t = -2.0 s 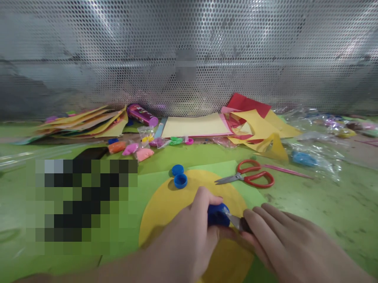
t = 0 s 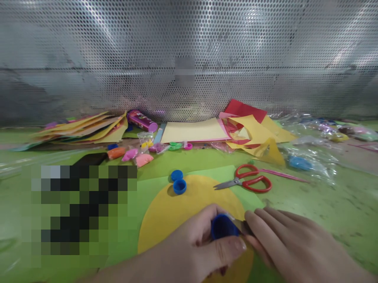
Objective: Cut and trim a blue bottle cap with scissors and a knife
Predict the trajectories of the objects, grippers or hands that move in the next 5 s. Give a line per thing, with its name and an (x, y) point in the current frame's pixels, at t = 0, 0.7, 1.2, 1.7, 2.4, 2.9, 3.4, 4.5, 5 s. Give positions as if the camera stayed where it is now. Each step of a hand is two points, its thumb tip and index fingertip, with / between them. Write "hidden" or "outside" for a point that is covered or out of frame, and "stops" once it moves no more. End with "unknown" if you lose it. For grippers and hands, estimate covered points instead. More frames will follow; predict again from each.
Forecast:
blue bottle cap: (224, 228) (227, 240) (228, 244) (227, 242) (225, 247) (227, 242) (228, 241) (228, 246) (225, 233)
green-handled utility knife: (245, 228) (247, 249) (248, 259) (247, 260) (252, 252) (256, 265) (254, 259) (249, 253) (251, 222)
left hand: (249, 242)/(236, 240) (249, 261)/(226, 243) (233, 267)/(225, 249) (221, 249)/(220, 247) (223, 208)/(229, 235) (225, 210)/(233, 232) (235, 209)/(239, 239) (232, 217)/(225, 246) (229, 219)/(227, 234)
right hand: (245, 231)/(252, 241) (245, 255)/(248, 249) (247, 261)/(245, 249) (250, 262)/(248, 251) (260, 253)/(250, 244) (264, 257)/(254, 252) (264, 261)/(254, 248) (254, 258)/(258, 262) unknown

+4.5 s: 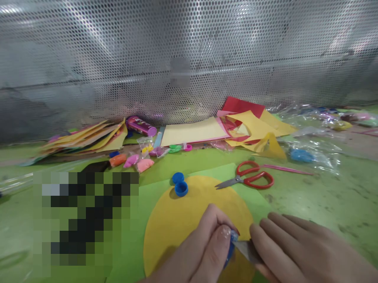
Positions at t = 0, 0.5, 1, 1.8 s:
blue bottle cap: (231, 245) (228, 232) (226, 230) (223, 226)
green-handled utility knife: (252, 252) (253, 219) (254, 196) (253, 235)
left hand: (232, 216)/(228, 245) (230, 218)/(231, 233) unknown

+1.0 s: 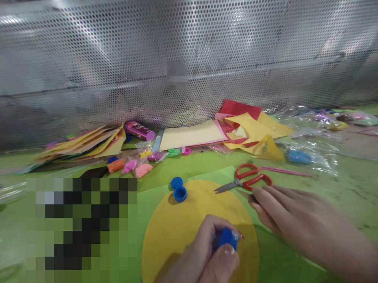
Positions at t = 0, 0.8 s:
green-handled utility knife: (253, 200) (253, 242)
right hand: (252, 222)/(257, 214) (256, 241)/(263, 248)

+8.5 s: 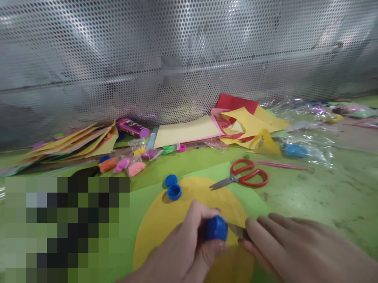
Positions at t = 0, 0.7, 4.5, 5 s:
blue bottle cap: (216, 230) (195, 189) (198, 181) (195, 184)
green-handled utility knife: (244, 233) (331, 199) stops
red-handled scissors: (239, 178) (239, 178) (245, 172) (250, 194)
left hand: (228, 236)/(217, 219) (202, 187)/(197, 189) (202, 186)/(200, 174) (199, 188)/(198, 177)
right hand: (247, 234)/(256, 246) (254, 180)/(239, 177) (244, 177)/(238, 167) (254, 178)/(243, 178)

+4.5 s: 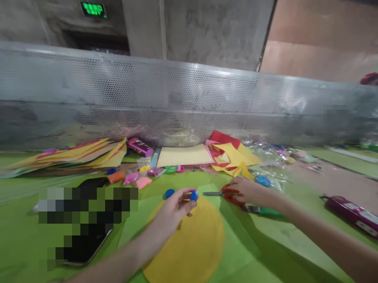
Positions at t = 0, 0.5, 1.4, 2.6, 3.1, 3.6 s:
blue bottle cap: (194, 196) (191, 198) (198, 206) stops
red-handled scissors: (227, 194) (230, 212) (232, 205) (230, 214) (228, 220) (230, 212)
left hand: (197, 199)/(195, 191) (195, 200)/(193, 194) (200, 209)/(199, 199) stops
right hand: (227, 198)/(223, 190) (233, 199)/(225, 199) (229, 208)/(231, 197) (225, 216)/(232, 217) (230, 221)/(235, 231) (235, 211)/(228, 210)

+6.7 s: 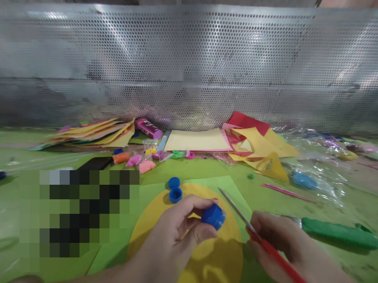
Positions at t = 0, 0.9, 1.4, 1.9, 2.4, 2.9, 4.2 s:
blue bottle cap: (213, 217) (198, 208) (206, 221) (210, 217) (208, 215) (205, 213) (207, 215)
red-handled scissors: (256, 237) (262, 218) (272, 219) (261, 231) (265, 230) (264, 233) (259, 236)
left hand: (218, 222)/(218, 207) (191, 194)/(212, 216) (208, 232)/(206, 209) (212, 222)/(214, 206) (211, 219)/(213, 203) (211, 221)/(212, 206) (211, 219)/(212, 202)
right hand: (245, 231)/(262, 251) (274, 214)/(265, 214) (279, 215)/(271, 211) (272, 225)/(264, 229) (273, 220)/(266, 227) (280, 227)/(265, 234) (260, 246)/(261, 250)

